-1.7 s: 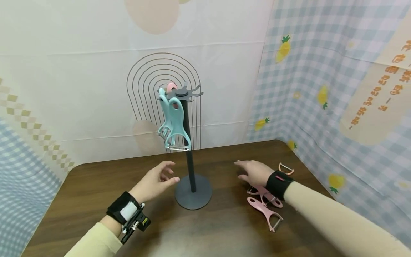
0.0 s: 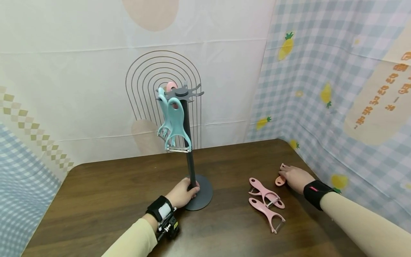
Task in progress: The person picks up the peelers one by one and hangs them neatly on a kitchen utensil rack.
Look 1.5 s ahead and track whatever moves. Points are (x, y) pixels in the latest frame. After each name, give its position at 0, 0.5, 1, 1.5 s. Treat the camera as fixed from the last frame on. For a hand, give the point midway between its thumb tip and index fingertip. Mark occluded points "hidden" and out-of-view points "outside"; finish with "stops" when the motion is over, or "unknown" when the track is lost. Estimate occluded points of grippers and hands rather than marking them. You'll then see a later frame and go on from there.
orange peeler: (282, 178) (274, 172) (255, 156) (225, 126)
right hand: (284, 175) (283, 173) (268, 160) (229, 132)

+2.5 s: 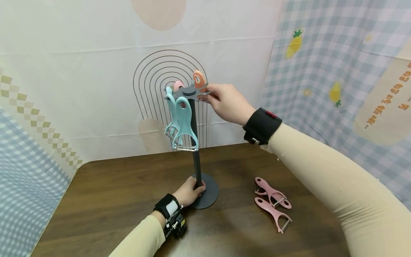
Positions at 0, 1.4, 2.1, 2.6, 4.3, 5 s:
orange peeler: (200, 86) (197, 103) stops
pink peeler: (270, 190) (270, 190) (270, 190) (270, 190) (255, 168) (220, 105)
right hand: (203, 97) (208, 109) (243, 157) (264, 181) (257, 165) (222, 109)

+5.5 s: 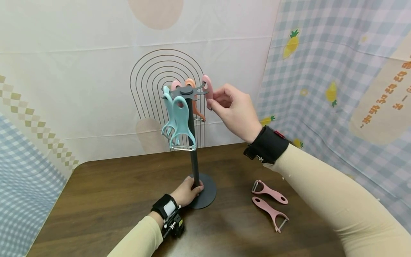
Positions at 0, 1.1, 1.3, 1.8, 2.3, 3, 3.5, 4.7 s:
pink peeler: (209, 96) (204, 102) (203, 102) (203, 104) (204, 107) stops
right hand: (212, 102) (206, 109) (205, 110) (207, 112) (225, 119) (252, 165) (266, 185) (279, 196)

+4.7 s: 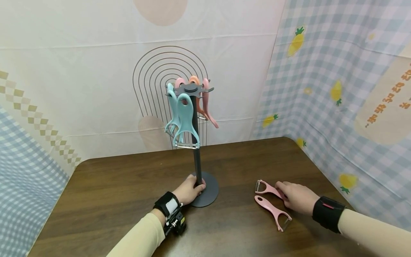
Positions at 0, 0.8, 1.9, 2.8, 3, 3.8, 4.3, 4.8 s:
pink peeler: (272, 190) (275, 187) (266, 155) (248, 128) (243, 120) (218, 112) (212, 116) (205, 118)
right hand: (282, 195) (281, 190) (275, 151) (252, 114) (243, 102) (217, 90) (218, 94) (216, 98)

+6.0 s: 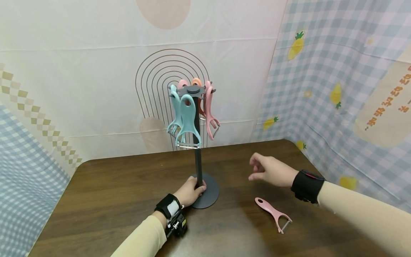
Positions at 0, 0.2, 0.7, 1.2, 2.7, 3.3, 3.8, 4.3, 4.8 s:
pink peeler: (274, 212) (274, 212) (274, 213) (274, 213) (257, 151) (243, 138) (230, 130) (214, 122) (211, 122)
right hand: (251, 171) (258, 185) (270, 205) (271, 210) (260, 155) (245, 138) (231, 129) (216, 121) (211, 121)

